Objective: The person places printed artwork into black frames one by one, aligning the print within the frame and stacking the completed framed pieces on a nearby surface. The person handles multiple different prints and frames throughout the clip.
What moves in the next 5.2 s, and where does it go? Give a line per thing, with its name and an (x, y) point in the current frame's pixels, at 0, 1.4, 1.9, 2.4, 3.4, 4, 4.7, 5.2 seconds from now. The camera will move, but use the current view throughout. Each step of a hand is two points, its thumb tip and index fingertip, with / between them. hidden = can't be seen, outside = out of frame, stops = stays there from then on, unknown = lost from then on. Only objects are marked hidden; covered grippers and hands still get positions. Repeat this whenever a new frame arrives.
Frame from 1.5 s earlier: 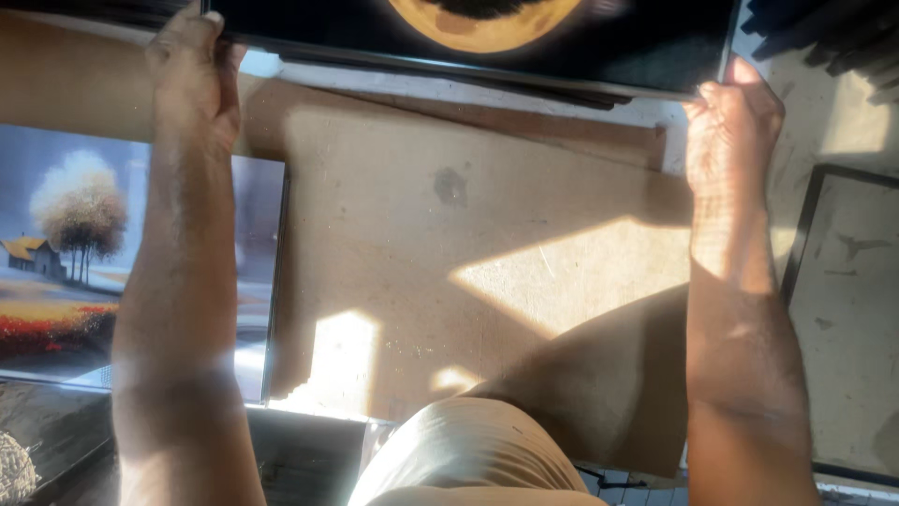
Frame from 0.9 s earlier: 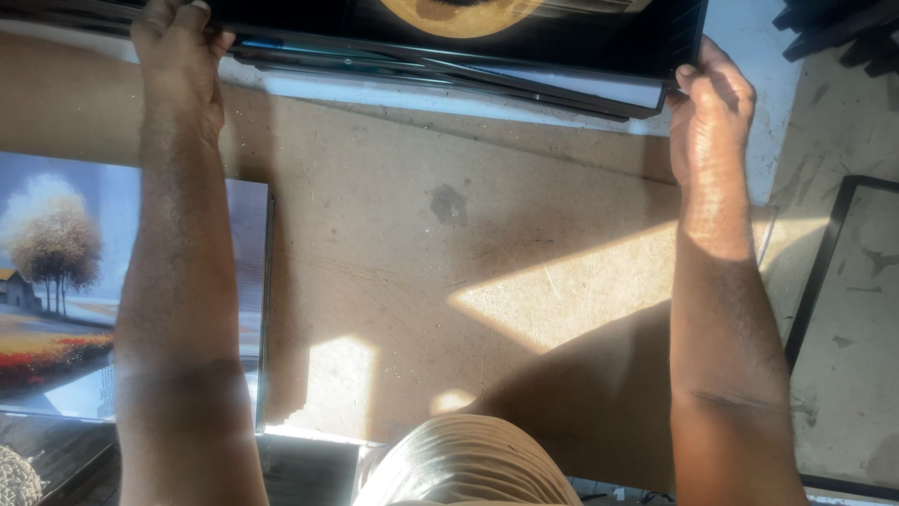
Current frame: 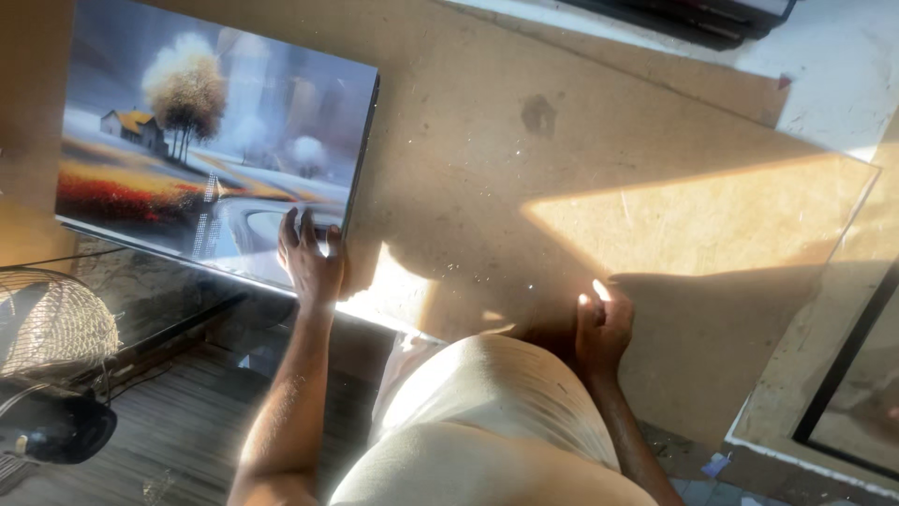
cottage and autumn tree print: (214, 148) (144, 115) (135, 110) (206, 147) (270, 174) (290, 191) (472, 316) (567, 336)
thin black picture frame: (868, 394) hidden hidden hidden (829, 270) (755, 282) (642, 281) (736, 309)
left hand: (331, 228)/(303, 207) (108, 188)/(79, 186) (117, 189)/(89, 188) (177, 254)/(116, 246) (270, 276)/(280, 292) (263, 258)/(281, 244) (443, 355)/(454, 339) (358, 365)/(352, 364)
right hand: (585, 296)/(598, 282) (310, 227)/(341, 221) (296, 221)/(310, 214) (407, 264)/(421, 251) (656, 299)/(686, 293) (651, 434)/(658, 409) (655, 402)/(656, 377) (663, 388)/(691, 358)

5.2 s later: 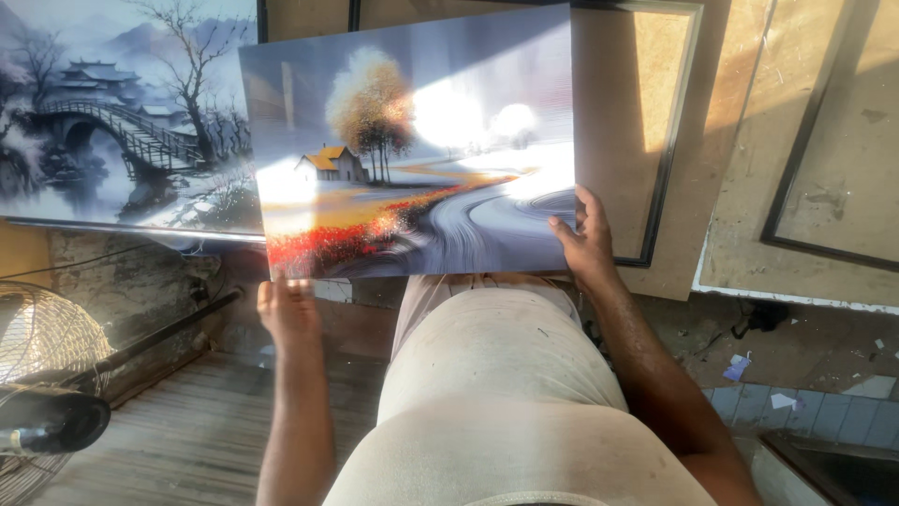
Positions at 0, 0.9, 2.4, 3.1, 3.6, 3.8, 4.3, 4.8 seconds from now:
cottage and autumn tree print: (414, 152) (459, 128) (492, 119) (494, 116) (494, 123) (493, 120) (481, 97) (470, 124)
thin black picture frame: (597, 129) (597, 129) (493, 119) (494, 116) (494, 123) (494, 119) (481, 96) (470, 126)
left hand: (277, 271)/(274, 274) (310, 202)/(300, 183) (330, 221)/(330, 208) (317, 213)/(334, 205) (325, 215)/(341, 213) (324, 214)/(336, 210) (336, 134)/(327, 131) outside
right hand: (553, 222)/(576, 192) (607, 209)/(629, 184) (627, 254)/(634, 241) (649, 253)/(650, 240) (641, 255)/(642, 243) (635, 252)/(637, 239) (626, 152)/(651, 137) (645, 24)/(651, 15)

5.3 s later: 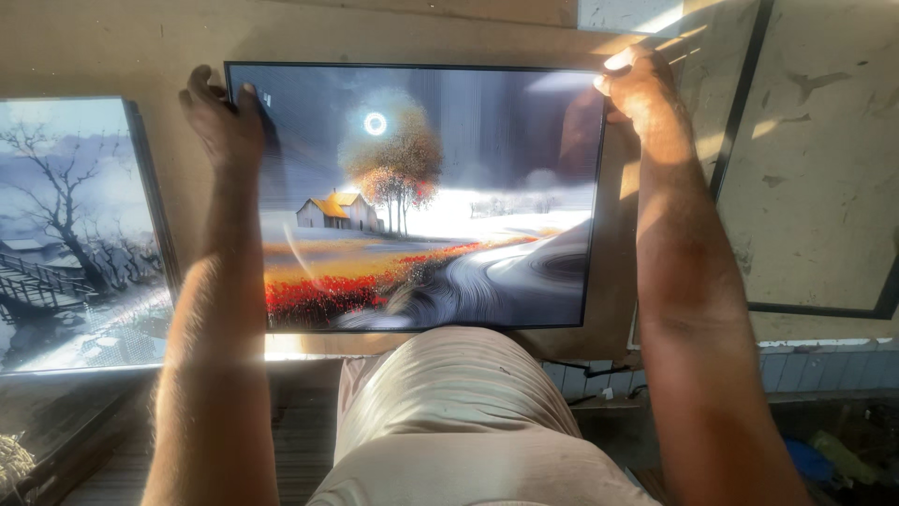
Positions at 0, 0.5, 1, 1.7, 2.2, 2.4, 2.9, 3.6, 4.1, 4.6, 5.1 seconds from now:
cottage and autumn tree print: (419, 200) (454, 188) (444, 191) (409, 180) (420, 175) (401, 174) (353, 25) outside outside outside outside
thin black picture frame: (419, 200) (454, 188) (444, 191) (409, 180) (420, 175) (402, 174) (354, 25) outside outside outside outside
left hand: (249, 89)/(202, 65) (440, 331)/(429, 281) (431, 330)/(416, 284) (269, 292)/(230, 282) (271, 299)/(256, 275) (223, 286)/(229, 256) (22, 173)/(25, 119) outside outside outside outside
right hand: (598, 81)/(609, 67) (443, 111)/(467, 55) (473, 176)/(498, 128) (550, 294)/(565, 287) (567, 284)/(571, 275) (576, 291)/(573, 271) (586, 253)/(594, 216) outside outside outside outside

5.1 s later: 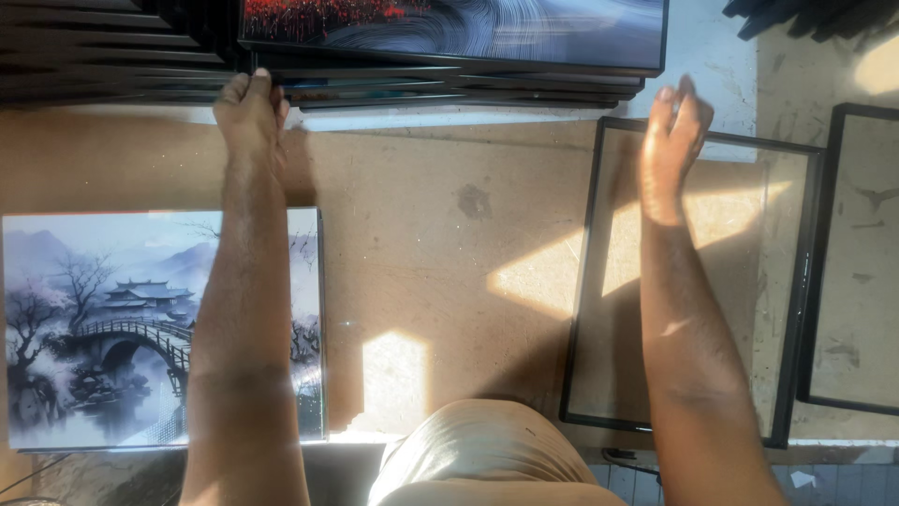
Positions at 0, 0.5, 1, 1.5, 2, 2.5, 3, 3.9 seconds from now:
misty arched bridge print: (162, 330) (162, 330) (162, 330) (228, 318) (231, 319) (237, 322) (237, 313) (242, 307)
thin black picture frame: (691, 281) (658, 272) (525, 279) (382, 302) (307, 301) stops
left hand: (266, 76)/(252, 72) (363, 396)/(353, 387) (316, 457)/(307, 449) (136, 441)/(118, 442) (128, 430)/(101, 436) (136, 428)/(101, 438) stops
right hand: (665, 94)/(683, 76) (563, 337)/(566, 310) (557, 372)/(542, 358) (415, 369)/(405, 351) (352, 388)/(361, 361) (344, 384)/(368, 363) (337, 374)/(353, 375) (343, 360)/(372, 353)

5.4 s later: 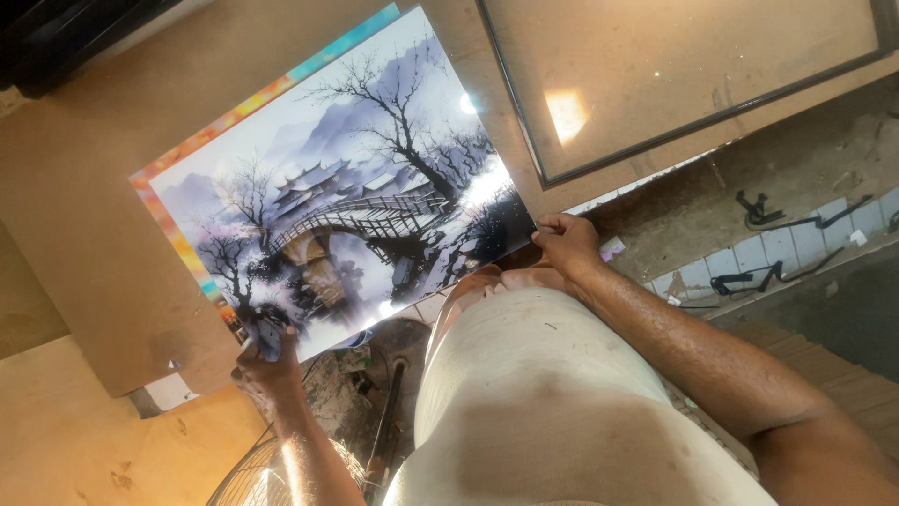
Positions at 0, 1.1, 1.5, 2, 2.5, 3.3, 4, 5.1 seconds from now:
misty arched bridge print: (344, 194) (356, 189) (350, 195) (401, 167) (621, 63) (664, 59) (663, 59) (683, 40)
thin black picture frame: (674, 42) (674, 42) (674, 42) (674, 42) (674, 42) (674, 42) (674, 42) outside
left hand: (295, 333)/(255, 350) (294, 329)/(257, 347) (258, 327)/(249, 339) (290, 319)/(282, 298) (481, 205)/(458, 177) (530, 207)/(503, 188) (539, 204)/(508, 179) (535, 211)/(511, 192)
right hand: (534, 233)/(536, 222) (545, 234)/(546, 229) (543, 225)/(526, 217) (600, 208)/(591, 178) (844, 135)/(859, 91) (885, 97)/outside (885, 110)/(894, 68) (884, 115)/outside

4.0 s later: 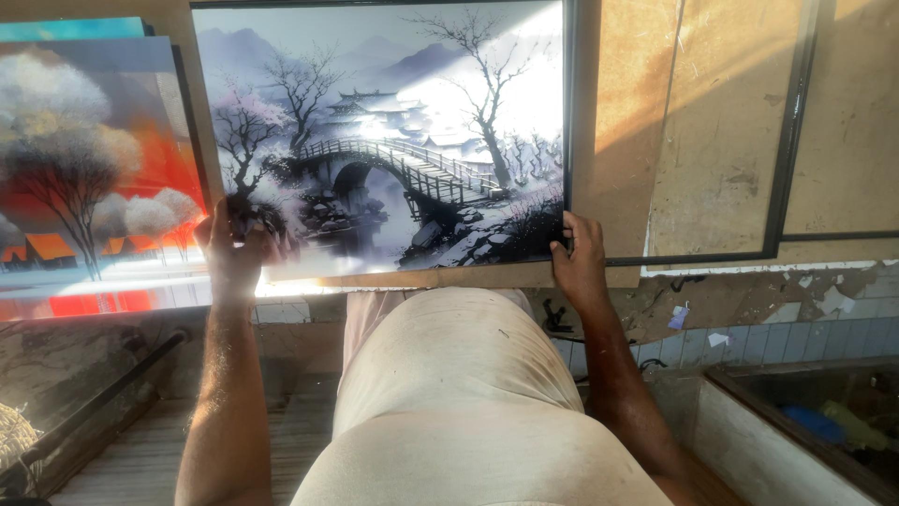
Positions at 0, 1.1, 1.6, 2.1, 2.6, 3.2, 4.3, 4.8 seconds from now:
misty arched bridge print: (386, 141) (409, 131) (419, 133) (431, 142) (415, 144) (403, 138) (425, 139) (442, 137)
thin black picture frame: (393, 135) (393, 122) (434, 123) (377, 148) (452, 141) (558, 140) (398, 148) (395, 142)
left hand: (259, 234)/(233, 200) (259, 240)/(233, 214) (278, 258)/(253, 225) (277, 265)/(254, 236) (263, 263)/(255, 253) (212, 268)/(212, 255) (239, 246)/(217, 240) (241, 200)/(180, 181)
right hand: (555, 246)/(562, 214) (555, 250)/(573, 228) (560, 262)/(580, 239) (563, 259)/(580, 240) (563, 261)/(579, 246) (586, 253)/(577, 234) (557, 244)/(577, 233) (555, 230)/(580, 217)

